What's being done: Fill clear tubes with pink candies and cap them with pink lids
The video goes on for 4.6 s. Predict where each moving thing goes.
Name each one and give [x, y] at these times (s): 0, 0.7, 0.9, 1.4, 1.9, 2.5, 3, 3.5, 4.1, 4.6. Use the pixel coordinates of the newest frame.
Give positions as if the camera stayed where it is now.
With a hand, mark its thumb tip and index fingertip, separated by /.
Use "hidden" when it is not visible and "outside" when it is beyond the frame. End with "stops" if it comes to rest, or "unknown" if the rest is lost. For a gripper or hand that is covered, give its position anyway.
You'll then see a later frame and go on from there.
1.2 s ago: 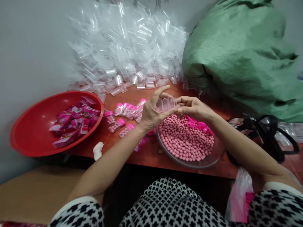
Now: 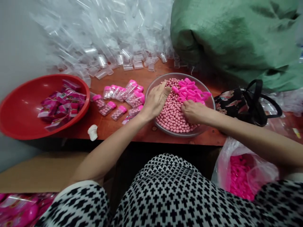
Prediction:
clear plastic tube: [177, 107] [176, 102] [175, 103] [179, 103] [183, 102] [178, 102] [176, 102] [175, 105] [175, 103] [175, 106]
pink flip lid: hidden hidden hidden hidden hidden [195, 102] [185, 102] [186, 103] [191, 95] [183, 103]
left hand: [170, 89]/[170, 83] [172, 106]/[172, 107] [174, 108]/[172, 109] [184, 105]/[180, 99] [185, 105]/[183, 100] [179, 101]/[177, 98] [181, 99]/[177, 98] [181, 101]/[177, 102] [180, 103]/[180, 99] [179, 107]/[182, 104]
right hand: [186, 114]/[182, 113] [170, 112]/[172, 95] [167, 114]/[172, 93] [187, 102]/[181, 89] [186, 91]/[181, 92] [195, 104]/[194, 103] [186, 106]/[184, 101] [187, 108]/[177, 107] [189, 99]/[186, 93] [184, 108]/[179, 102]

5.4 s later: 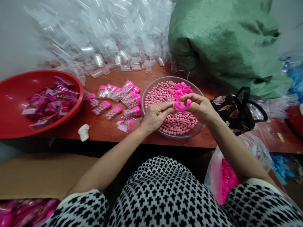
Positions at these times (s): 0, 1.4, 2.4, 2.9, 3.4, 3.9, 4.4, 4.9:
clear plastic tube: [171, 108] hidden [120, 82] stops
clear plastic tube: hidden [170, 105] [182, 107] [173, 107] [174, 107] [172, 106] [173, 109] [173, 111]
pink flip lid: [180, 105] hidden [121, 78] stops
pink flip lid: hidden hidden hidden [191, 107] [185, 104] [190, 93] [179, 102] [182, 109]
left hand: [176, 108]/[178, 105] [141, 86]/[140, 80] [187, 109]/[184, 107] [178, 106]/[175, 103] [178, 106]/[176, 102] [178, 106]/[176, 102] [175, 110]/[179, 106] [177, 112]/[180, 109]
right hand: [188, 105]/[182, 100] [172, 105]/[174, 105] [191, 98]/[188, 100] [191, 112]/[193, 105] [185, 108]/[184, 104] [183, 101]/[182, 92] [181, 110]/[182, 111] [180, 110]/[166, 95]

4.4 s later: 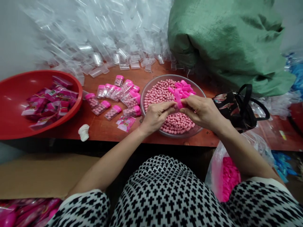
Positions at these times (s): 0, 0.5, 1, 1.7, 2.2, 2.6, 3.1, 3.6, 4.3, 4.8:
clear plastic tube: [172, 108] [172, 110] [171, 103] [146, 88] [128, 90] [112, 91] stops
clear plastic tube: hidden hidden hidden [170, 102] [171, 105] [177, 104] [181, 103] [175, 104] stops
pink flip lid: [178, 101] [181, 108] [173, 94] [146, 77] [129, 82] [115, 85] stops
left hand: [175, 109]/[179, 105] [177, 111]/[180, 108] [175, 103]/[172, 100] [149, 84]/[149, 83] [154, 90]/[156, 90] [180, 110]/[177, 107] [187, 106]/[183, 100] [180, 109]/[177, 104] [178, 105]/[177, 100] [179, 107]/[176, 99]
right hand: [181, 109]/[182, 109] [180, 109]/[166, 94] [170, 110]/[174, 87] [174, 99]/[176, 84] [176, 109]/[175, 104] [180, 105]/[180, 105] [190, 108]/[188, 109] [186, 117]/[185, 118] [190, 103]/[187, 103] [189, 100]/[189, 96]

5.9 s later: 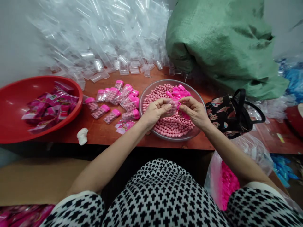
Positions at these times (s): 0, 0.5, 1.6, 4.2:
clear plastic tube: [170, 108] [172, 110] [175, 114] [112, 108]
pink flip lid: [180, 107] [180, 103] [182, 112] [105, 103]
left hand: [176, 106]/[174, 103] [177, 112]/[179, 107] [178, 115]/[181, 110] [168, 108]/[166, 91]
right hand: [179, 107]/[177, 103] [181, 107]/[177, 97] [190, 113]/[186, 106] [173, 105]/[176, 101]

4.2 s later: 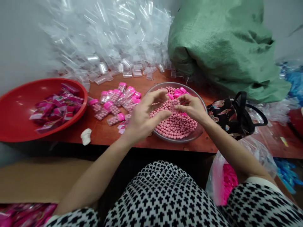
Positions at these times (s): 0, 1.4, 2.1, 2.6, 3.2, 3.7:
clear plastic tube: [174, 105] [169, 106] [173, 109] [171, 115] [169, 109] [171, 116]
pink flip lid: hidden [188, 104] [181, 103] [178, 112] [174, 103] [177, 112]
left hand: [169, 110]/[167, 93] [174, 103]/[171, 102] [177, 111]/[178, 106] [175, 115]/[179, 113] [172, 104]/[173, 101] [174, 114]/[178, 111]
right hand: [173, 107]/[176, 103] [190, 110]/[188, 109] [182, 107]/[179, 100] [178, 115]/[177, 116] [188, 113]/[184, 100] [178, 111]/[172, 114]

